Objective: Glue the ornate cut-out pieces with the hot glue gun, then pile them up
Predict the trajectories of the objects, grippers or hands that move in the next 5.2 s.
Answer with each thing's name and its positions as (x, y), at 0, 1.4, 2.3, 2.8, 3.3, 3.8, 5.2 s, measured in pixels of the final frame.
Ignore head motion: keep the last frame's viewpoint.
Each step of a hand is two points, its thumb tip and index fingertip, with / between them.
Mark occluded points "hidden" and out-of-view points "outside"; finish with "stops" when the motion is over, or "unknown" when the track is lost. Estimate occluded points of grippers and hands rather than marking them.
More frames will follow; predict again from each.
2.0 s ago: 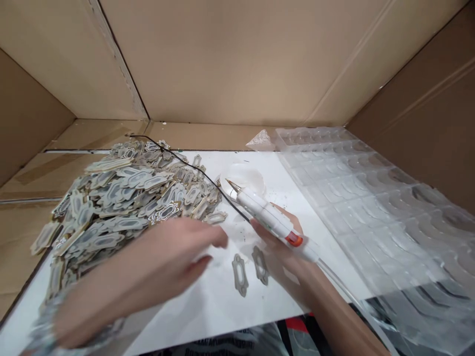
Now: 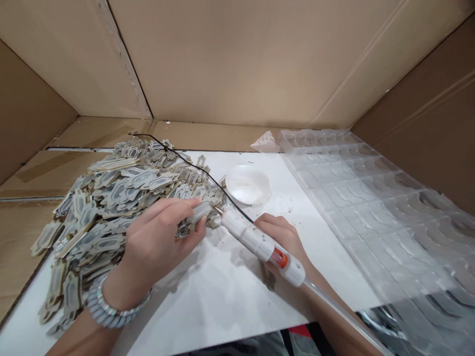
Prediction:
white hot glue gun: (258, 242) (273, 227) (274, 238) (274, 243) (268, 246) stops
ornate cut-out piece: (194, 216) (231, 232) (241, 263) (195, 215) (194, 222) (194, 224) (199, 216)
left hand: (201, 217)/(198, 215) (227, 237)/(209, 231) (235, 252)/(241, 247) (206, 221)/(191, 203) (208, 224)/(193, 211) (210, 225)/(195, 216) (203, 226)/(214, 221)
right hand: (255, 241)/(254, 243) (249, 239)/(260, 236) unknown

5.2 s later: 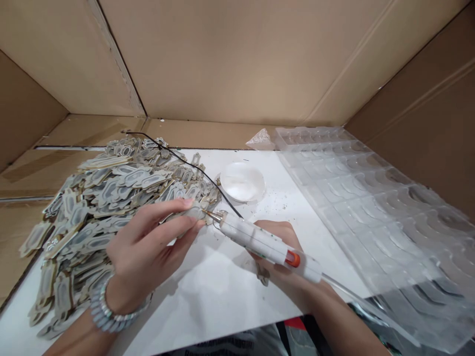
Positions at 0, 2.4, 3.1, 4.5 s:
white hot glue gun: (260, 241) (287, 208) (307, 192) (290, 190)
ornate cut-out piece: (263, 272) (263, 272) (264, 271) (250, 253)
left hand: (195, 223)/(205, 218) (251, 274)/(269, 274) (281, 255)/(270, 255) (238, 251)/(248, 252)
right hand: (253, 250)/(268, 261) (262, 211)/(260, 221) (291, 203)/(281, 210) (268, 217)/(259, 204)

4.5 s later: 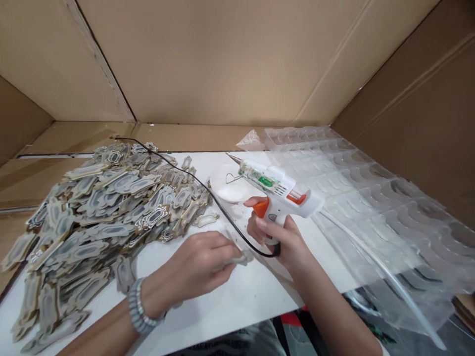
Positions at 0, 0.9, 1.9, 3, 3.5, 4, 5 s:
white hot glue gun: (275, 190) (243, 230) hidden (239, 228) (269, 210) (260, 206) (259, 217)
ornate cut-out piece: (239, 253) (174, 208) (174, 207) (175, 207) (213, 231) (229, 236) (225, 259)
left hand: (227, 252)/(237, 253) (175, 210)/(174, 211) (174, 212)/(175, 213) (174, 212)/(175, 211) (210, 234)/(211, 228) (229, 239)/(214, 230) (219, 241)/(233, 236)
right hand: (254, 217)/(246, 205) (228, 245)/(233, 246) unknown

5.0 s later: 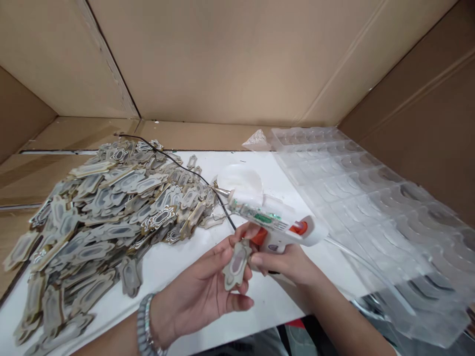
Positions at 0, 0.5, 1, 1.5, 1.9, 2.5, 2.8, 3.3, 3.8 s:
white hot glue gun: (273, 221) (280, 223) (251, 237) (250, 237) (251, 237) (251, 233) (256, 231) (272, 209) (321, 193)
ornate cut-out piece: (237, 264) (184, 212) (180, 220) (180, 222) (179, 222) (177, 218) (182, 223) (112, 184) (88, 174)
left hand: (231, 245)/(244, 240) (199, 218)/(185, 202) (197, 218)/(182, 210) (199, 220)/(183, 212) (199, 221)/(183, 213) (195, 219)/(176, 210) (199, 223)/(184, 217) (133, 175)/(101, 163) (99, 178)/(78, 166)
right hand: (250, 259)/(241, 240) (256, 246)/(256, 255) (234, 255)/(246, 259) (234, 254)/(248, 262) (235, 254)/(253, 262) (235, 251)/(252, 260) (238, 247)/(254, 256) (252, 224)/(252, 232) (299, 190)/(299, 193)

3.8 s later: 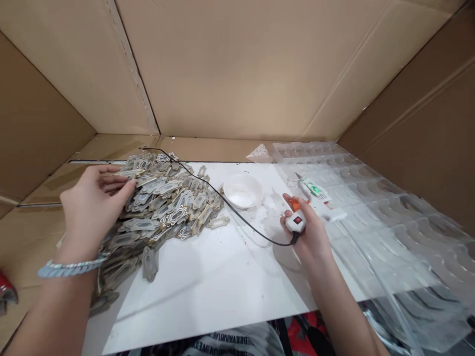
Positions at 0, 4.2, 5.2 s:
white hot glue gun: (313, 198) (253, 228) (253, 228)
left hand: (134, 181)/(119, 171) (82, 327)/(30, 302) (145, 284)/(138, 240)
right hand: (294, 195)/(295, 199) (155, 194)/(142, 183) (192, 267)/(156, 250)

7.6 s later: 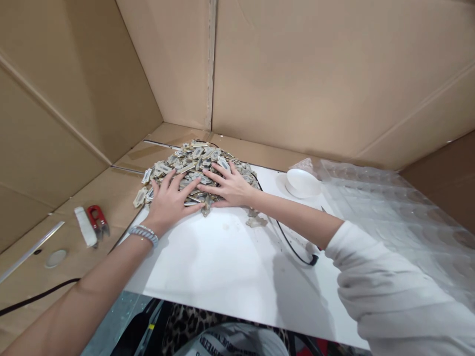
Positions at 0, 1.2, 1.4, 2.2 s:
left hand: (200, 202)/(197, 181) (201, 186)/(196, 169) (201, 187)/(197, 169) (204, 194)/(201, 184)
right hand: (209, 206)/(196, 187) (208, 194)/(197, 176) (208, 194)/(197, 176) (253, 230)/(255, 212)

